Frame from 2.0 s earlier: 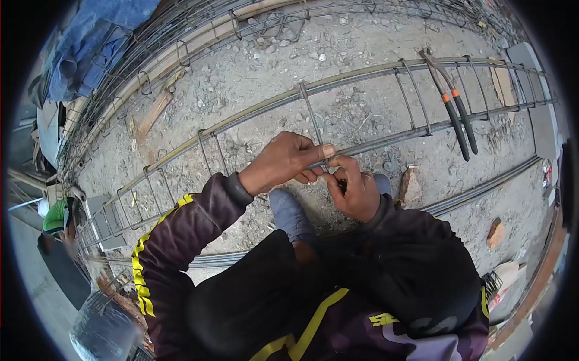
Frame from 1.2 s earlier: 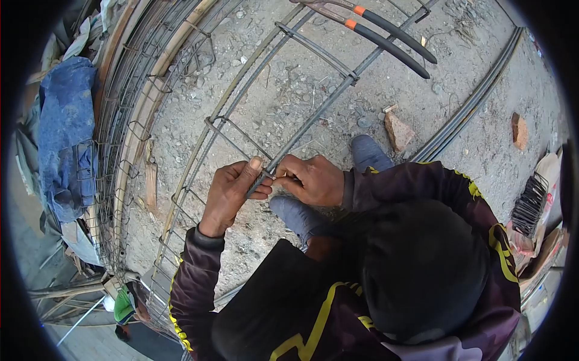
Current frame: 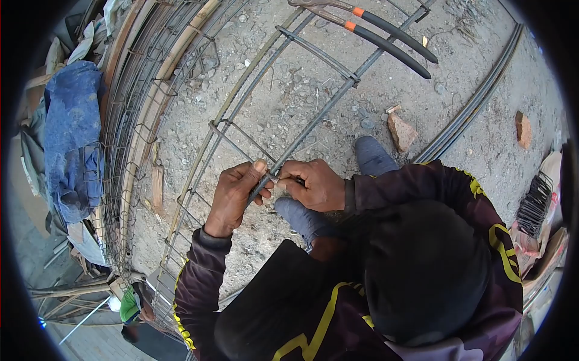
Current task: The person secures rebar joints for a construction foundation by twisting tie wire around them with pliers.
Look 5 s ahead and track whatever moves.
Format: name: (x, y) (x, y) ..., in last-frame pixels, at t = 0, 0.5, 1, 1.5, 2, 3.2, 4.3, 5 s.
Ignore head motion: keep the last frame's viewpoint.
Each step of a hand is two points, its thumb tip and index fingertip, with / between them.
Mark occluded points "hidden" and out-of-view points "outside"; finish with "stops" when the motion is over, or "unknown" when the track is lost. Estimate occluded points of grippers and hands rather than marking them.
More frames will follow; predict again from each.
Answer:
bunch of thin tie wire: (279, 179) (257, 186) (231, 195) (255, 163) (263, 147) (291, 171) (273, 178) (244, 205)
left hand: (260, 162)/(267, 176) (262, 164)/(270, 181) (258, 168)/(271, 181) (260, 169)/(272, 183) (268, 174)/(267, 184) (268, 170)/(269, 187) (279, 183)/(265, 179) (244, 192)/(262, 186)
right hand: (283, 186)/(283, 181) (290, 192)/(285, 183) (268, 178)/(254, 181) (274, 159)/(268, 151) (272, 150)/(279, 140) (313, 181)/(310, 177) (300, 184)/(283, 173) (269, 191)/(261, 186)

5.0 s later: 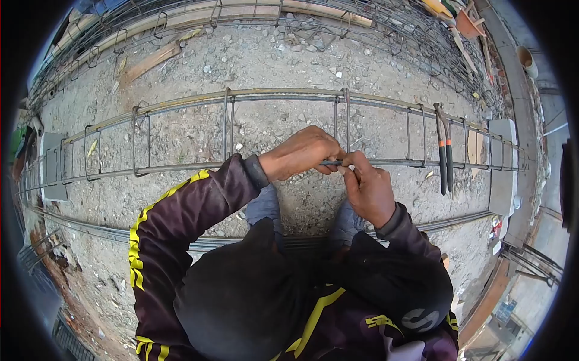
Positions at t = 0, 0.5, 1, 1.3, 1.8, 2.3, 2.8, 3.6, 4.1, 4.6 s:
pliers with black and orange handles: (445, 143) (445, 143) (445, 143) (445, 143) (445, 143) (443, 143) (408, 210) (382, 209) (354, 222) (345, 222)
bunch of thin tie wire: (338, 163) (347, 177) (345, 177) (340, 159) (342, 171) (350, 192) (350, 192) (354, 192) (342, 203) (336, 204)
left hand: (337, 155)/(342, 163) (344, 160)/(340, 163) (342, 161)/(338, 161) (336, 158)/(336, 159) (337, 158)/(335, 159) (345, 153)/(332, 160) (351, 146)/(329, 156) (352, 145)/(332, 158) (355, 143)/(338, 151) (355, 140)/(341, 150)
right hand: (346, 171)/(347, 163) (350, 183)/(353, 179) (352, 194)/(354, 188) (351, 163)/(351, 156) (349, 178)/(343, 185) (438, 158)/(450, 138) (399, 229)/(398, 211) (377, 238)/(376, 223) (339, 242)/(341, 241) (332, 241)/(339, 231)

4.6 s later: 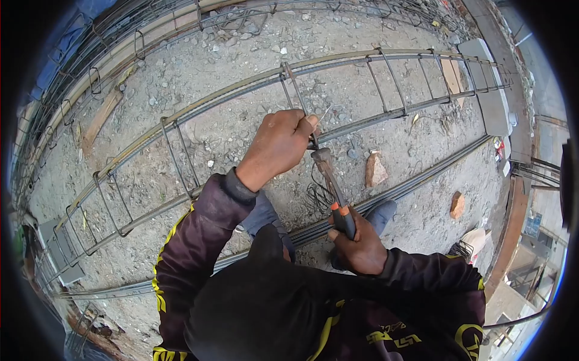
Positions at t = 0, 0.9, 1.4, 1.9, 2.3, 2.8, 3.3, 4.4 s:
pliers with black and orange handles: (338, 206) (336, 192) (334, 189) (342, 207) (346, 204) (338, 209) (362, 193) (347, 188)
bunch of thin tie wire: (321, 191) (307, 186) (306, 192) (344, 186) (358, 171) (310, 184) (322, 182) (359, 159)
left hand: (313, 118)/(304, 134) (313, 117)/(306, 132) (319, 122)/(303, 141) (321, 124)/(305, 147) (322, 123)/(305, 143) (322, 125)/(298, 148) (320, 124)/(300, 147) (357, 228)/(379, 208)
right hand: (330, 232)/(335, 218) (334, 208)/(340, 192) (331, 204)/(336, 186) (350, 236)/(331, 232) (351, 239)/(354, 215) (354, 238)/(333, 248) (379, 232)/(381, 193) (368, 243)/(361, 246)

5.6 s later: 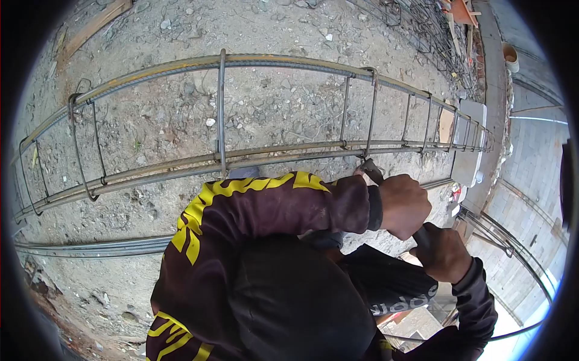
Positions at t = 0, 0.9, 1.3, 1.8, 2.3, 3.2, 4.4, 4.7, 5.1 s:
pliers with black and orange handles: (398, 204) (368, 213) (363, 209) (349, 208) (359, 209) (382, 210) (414, 180) (420, 179) (417, 184)
bunch of thin tie wire: hidden (372, 180) (373, 183) (364, 183) (362, 184) (359, 184) (379, 183) (380, 175) (383, 189)
left hand: (404, 222)/(401, 214) (376, 244)/(380, 244) (383, 218)/(374, 228) (370, 212)/(356, 221) (380, 214)/(368, 225) (386, 232)/(389, 228) (447, 210)/(470, 166) (445, 187)/(459, 152) (438, 210)/(456, 177)
right hand: (415, 250)/(419, 231) (360, 259)/(357, 257) (352, 250)/(354, 253) (326, 251)/(325, 252) (341, 249)/(342, 251) (380, 236)/(392, 232) (449, 220)/(454, 225) (465, 210)/(474, 183) (463, 203)/(468, 202)

